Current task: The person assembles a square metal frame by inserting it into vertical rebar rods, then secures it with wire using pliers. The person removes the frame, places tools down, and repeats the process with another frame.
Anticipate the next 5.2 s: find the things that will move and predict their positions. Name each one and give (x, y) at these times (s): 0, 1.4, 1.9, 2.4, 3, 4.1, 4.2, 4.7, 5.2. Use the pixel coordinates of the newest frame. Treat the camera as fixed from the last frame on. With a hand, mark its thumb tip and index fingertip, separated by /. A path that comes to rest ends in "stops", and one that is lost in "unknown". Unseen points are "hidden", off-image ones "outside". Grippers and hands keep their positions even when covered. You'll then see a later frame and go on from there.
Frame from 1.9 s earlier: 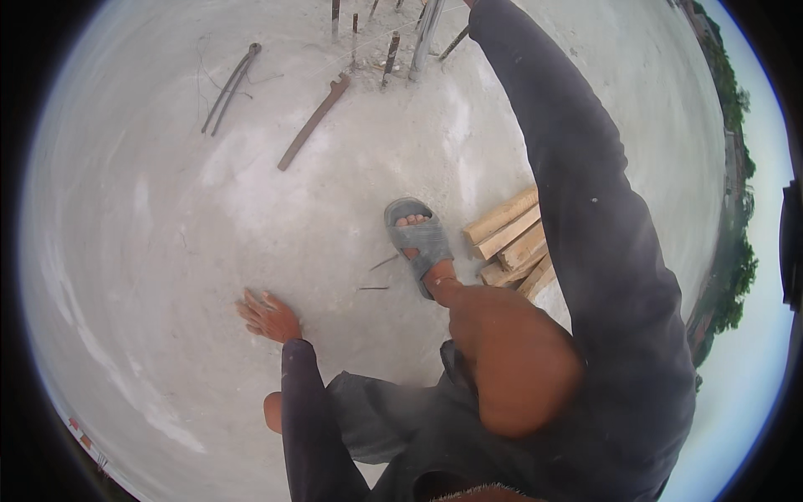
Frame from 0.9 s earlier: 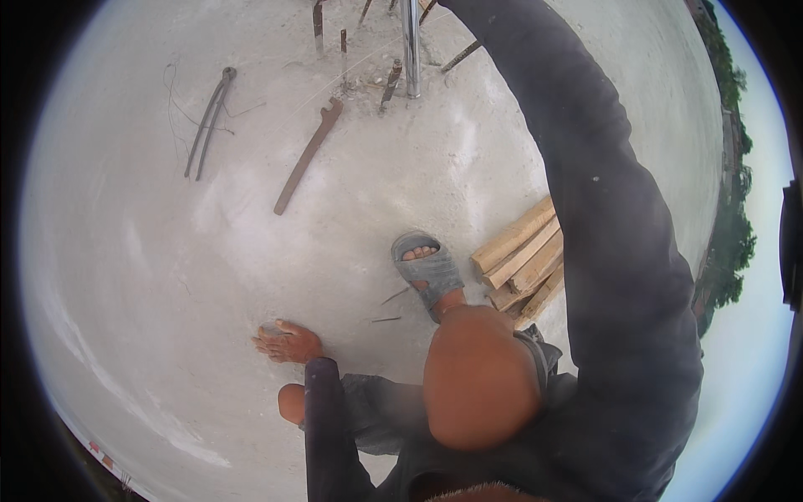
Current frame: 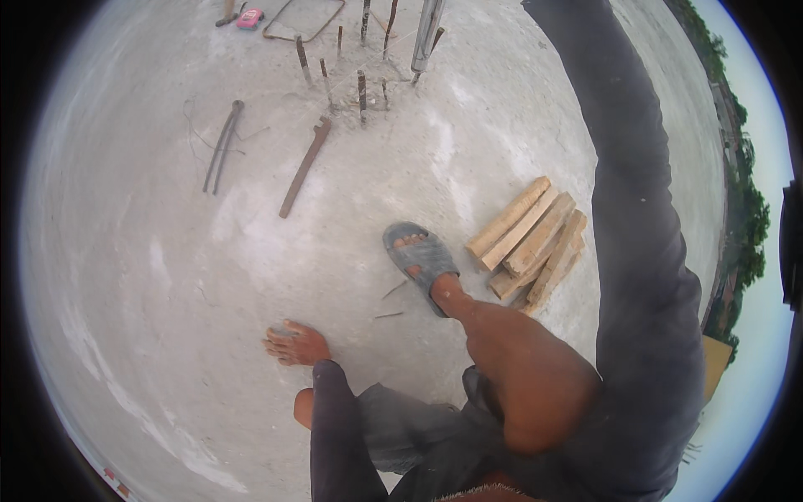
shiny metal pipe: (427, 35) (475, 130) (393, 34) (387, 37) (388, 52) (407, 76) (408, 73) (444, 63) (445, 141)

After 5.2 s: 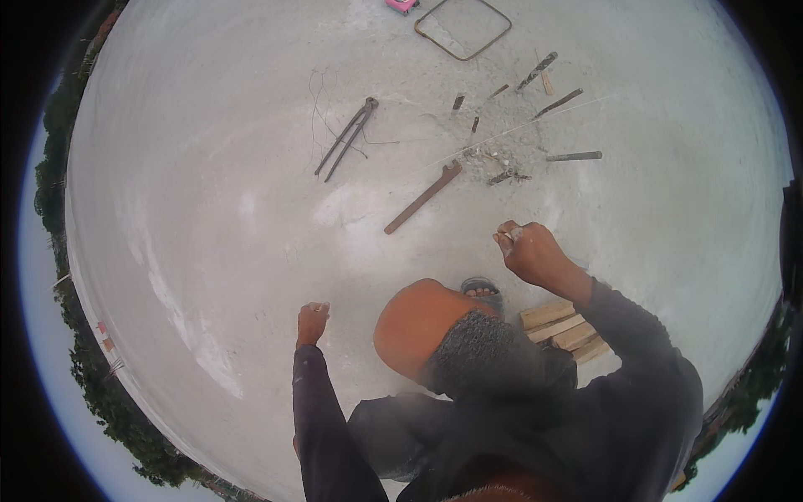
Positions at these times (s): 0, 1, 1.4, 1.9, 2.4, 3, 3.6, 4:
shiny metal pipe: (548, 260) (517, 277) stops
left hand: (328, 304)/(325, 307) (173, 265)/(173, 256) (217, 410)/(219, 405) (102, 177)/(112, 175) outside/(214, 5) outside outside (446, 60)/(455, 53)
right hand: (500, 237)/(505, 236) (480, 235)/(490, 236) (448, 243)/(458, 250) (464, 347)/(467, 349) (368, 178)/(358, 195) (247, 192)/(247, 199) (306, 164)/(309, 173) (371, 135)/(378, 142)

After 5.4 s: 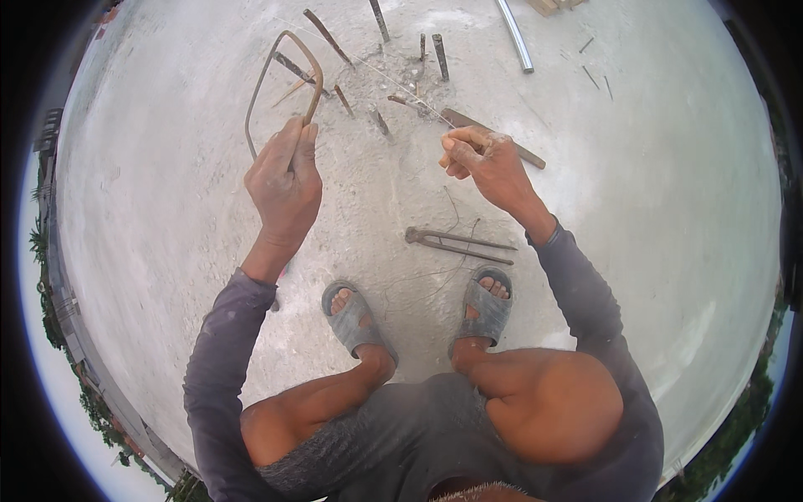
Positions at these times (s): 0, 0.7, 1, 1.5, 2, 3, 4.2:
square metal frame: (284, 100) (321, 92) (323, 92) (326, 88) (336, 97) (346, 107) (354, 111)
left hand: (312, 130)/(302, 117) (365, 122)/(368, 102) (378, 111)/(375, 99) (333, 117)/(307, 96) (301, 130)/(304, 126) (314, 142)/(330, 149) (293, 89)/(291, 90)
right hand: (445, 140)/(444, 144) (367, 63)/(379, 81) (381, 81)/(371, 78) (376, 77)/(380, 76) (399, 84)/(389, 76) (394, 92)/(403, 91) (420, 91)/(422, 95)

